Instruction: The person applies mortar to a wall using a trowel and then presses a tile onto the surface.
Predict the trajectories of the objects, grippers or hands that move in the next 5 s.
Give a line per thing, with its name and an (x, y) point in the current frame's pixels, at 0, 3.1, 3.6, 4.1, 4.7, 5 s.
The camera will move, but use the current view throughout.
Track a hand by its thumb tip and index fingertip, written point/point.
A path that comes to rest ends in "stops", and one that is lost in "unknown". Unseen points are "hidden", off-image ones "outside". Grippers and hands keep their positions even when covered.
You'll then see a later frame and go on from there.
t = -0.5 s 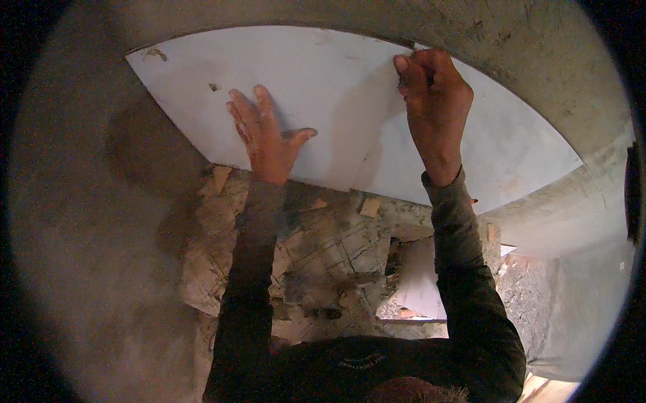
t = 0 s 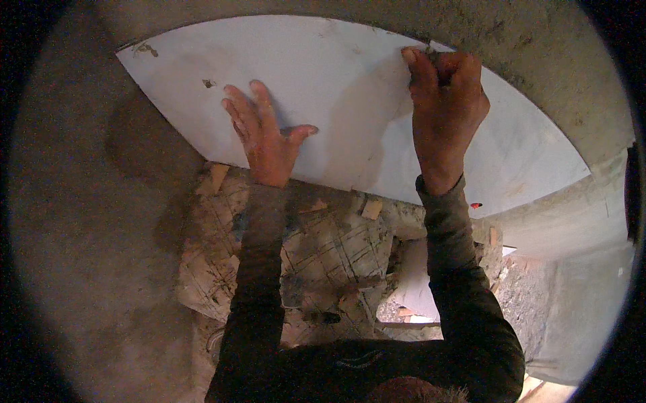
large white tile: (288, 101) (248, 100) (237, 111) (224, 125) (236, 127) (222, 126)
left hand: (312, 128)/(258, 83) (180, 132)/(174, 127) (202, 179)/(193, 179) (230, 180)/(217, 176) (227, 181)/(219, 179) (227, 187)/(218, 185)
right hand: (411, 54)/(438, 66) (256, 27)/(244, 10) unknown

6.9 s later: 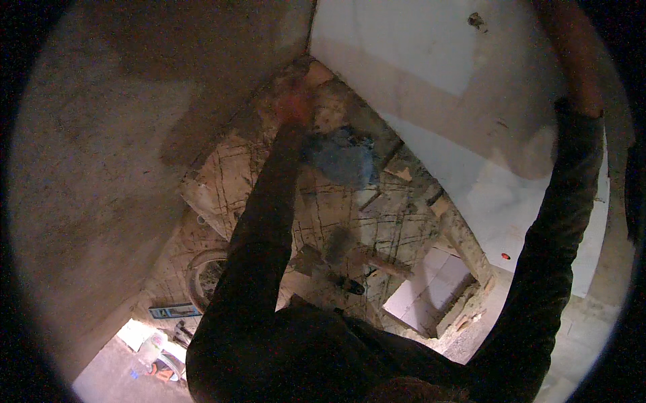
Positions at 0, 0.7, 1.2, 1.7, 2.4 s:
left hand: (309, 93)/(299, 80) (319, 85)/(306, 74) (351, 86)/(325, 64) (371, 104)/(343, 75) (349, 106)/(324, 79)

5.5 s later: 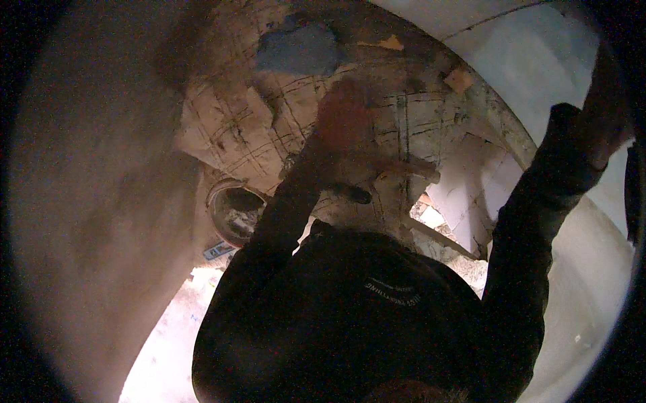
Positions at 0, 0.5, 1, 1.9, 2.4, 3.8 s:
large white tile: (454, 12) (454, 12) outside outside outside hidden
left hand: (373, 110)/(361, 85) (316, 86)/(311, 78) (387, 59)/(372, 39) (384, 51)/(370, 28) (444, 27)/outside (450, 20)/outside

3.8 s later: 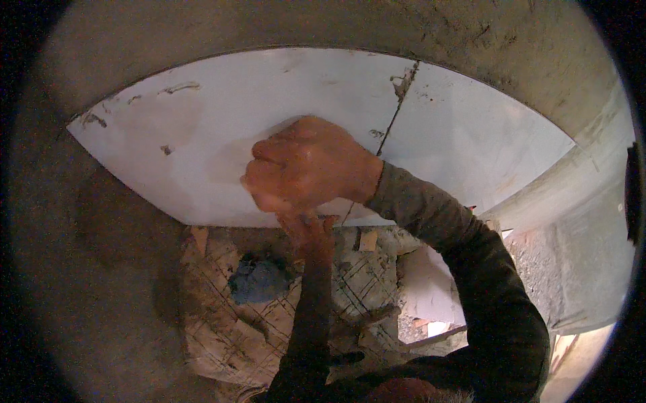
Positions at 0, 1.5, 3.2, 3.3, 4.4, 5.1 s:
left hand: (333, 213)/(304, 197) (328, 197)/(291, 183) (256, 200)/(200, 179) (257, 196)/(201, 175) (270, 179)/(209, 167) (276, 175)/(205, 168)
right hand: (259, 189)/(275, 176) (263, 180)/(268, 160) (229, 146)/(233, 130) (231, 141)/(235, 126) (174, 163)/(175, 152) (293, 276)/(279, 252)

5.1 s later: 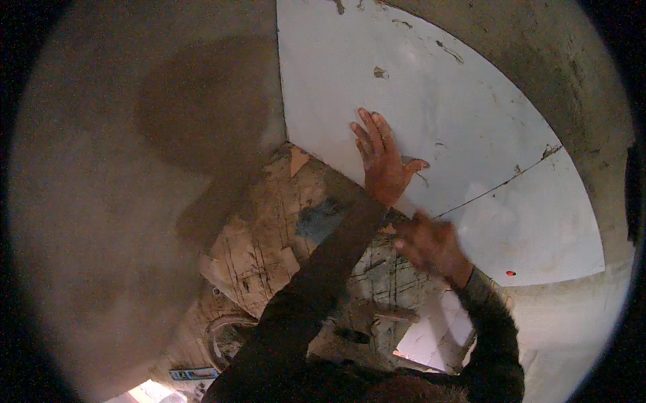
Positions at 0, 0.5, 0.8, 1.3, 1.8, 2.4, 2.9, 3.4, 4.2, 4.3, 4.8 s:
rubber mallet with wooden handle: (365, 308) (374, 296) (373, 296) (410, 259) (406, 224) (481, 172) (497, 155) (457, 199) (352, 284) (346, 291) (331, 282)
left hand: (422, 161)/(378, 116) (430, 182)/(407, 144) (356, 182)/(356, 169) (395, 168)/(374, 113) (425, 174)/(421, 117) (442, 174)/(423, 120) (447, 166)/(440, 119) (462, 165)/(438, 121) (338, 335)/(334, 333) (341, 351)/(334, 350) (346, 334)/(343, 350)
right hand: (395, 248)/(397, 223) (383, 318)/(385, 305) (398, 324)/(396, 313) (423, 293)/(432, 277) (431, 257)/(442, 249) (491, 231)/(510, 222) (517, 223)/(534, 213) (493, 261)/(508, 250) (387, 314)/(394, 301) (380, 319)/(388, 307) (377, 296)/(381, 284)

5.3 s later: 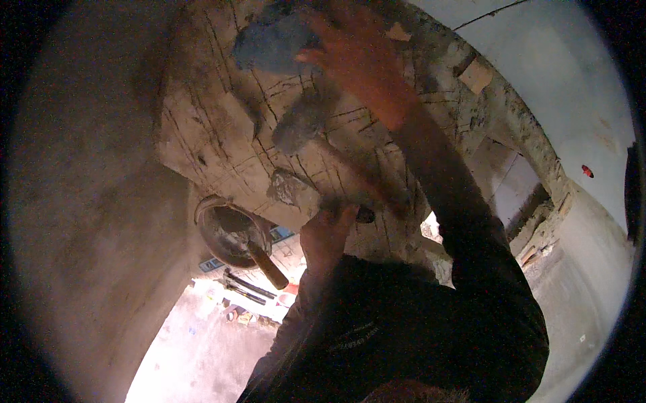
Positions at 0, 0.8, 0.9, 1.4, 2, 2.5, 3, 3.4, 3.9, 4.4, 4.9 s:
crumpled blue cloth: (273, 42) (209, 104) (205, 133) stops
putty knife with black handle: (315, 199) (298, 204) (309, 198) (309, 193) (297, 185) (305, 125) (403, 133) (336, 69) (331, 18) stops
small flat tile shard: hidden (260, 58) (260, 58) (277, 47) (426, 89) (440, 100) (433, 128) (444, 115) (424, 98) (401, 84) (403, 81)
left hand: (351, 210)/(340, 213) (349, 220)/(340, 219) (351, 214)/(344, 213) (346, 204)/(341, 202) (327, 194)/(295, 185) (331, 172)/(320, 142) (399, 124)/(402, 119) (348, 81)/(337, 66) (324, 24)/(326, 33) (325, 5)/(331, 16) (340, 42)/(333, 40)
right hand: (307, 59)/(314, 28) (172, 125)/(169, 109) (190, 108)/(186, 93) (276, 62)/(279, 47) (426, 95)/(429, 80) (438, 112)/(430, 91) (436, 142)/(424, 122) (443, 128)/(437, 118) (427, 113)/(425, 110) (400, 92)/(405, 83) (401, 89)/(406, 78)

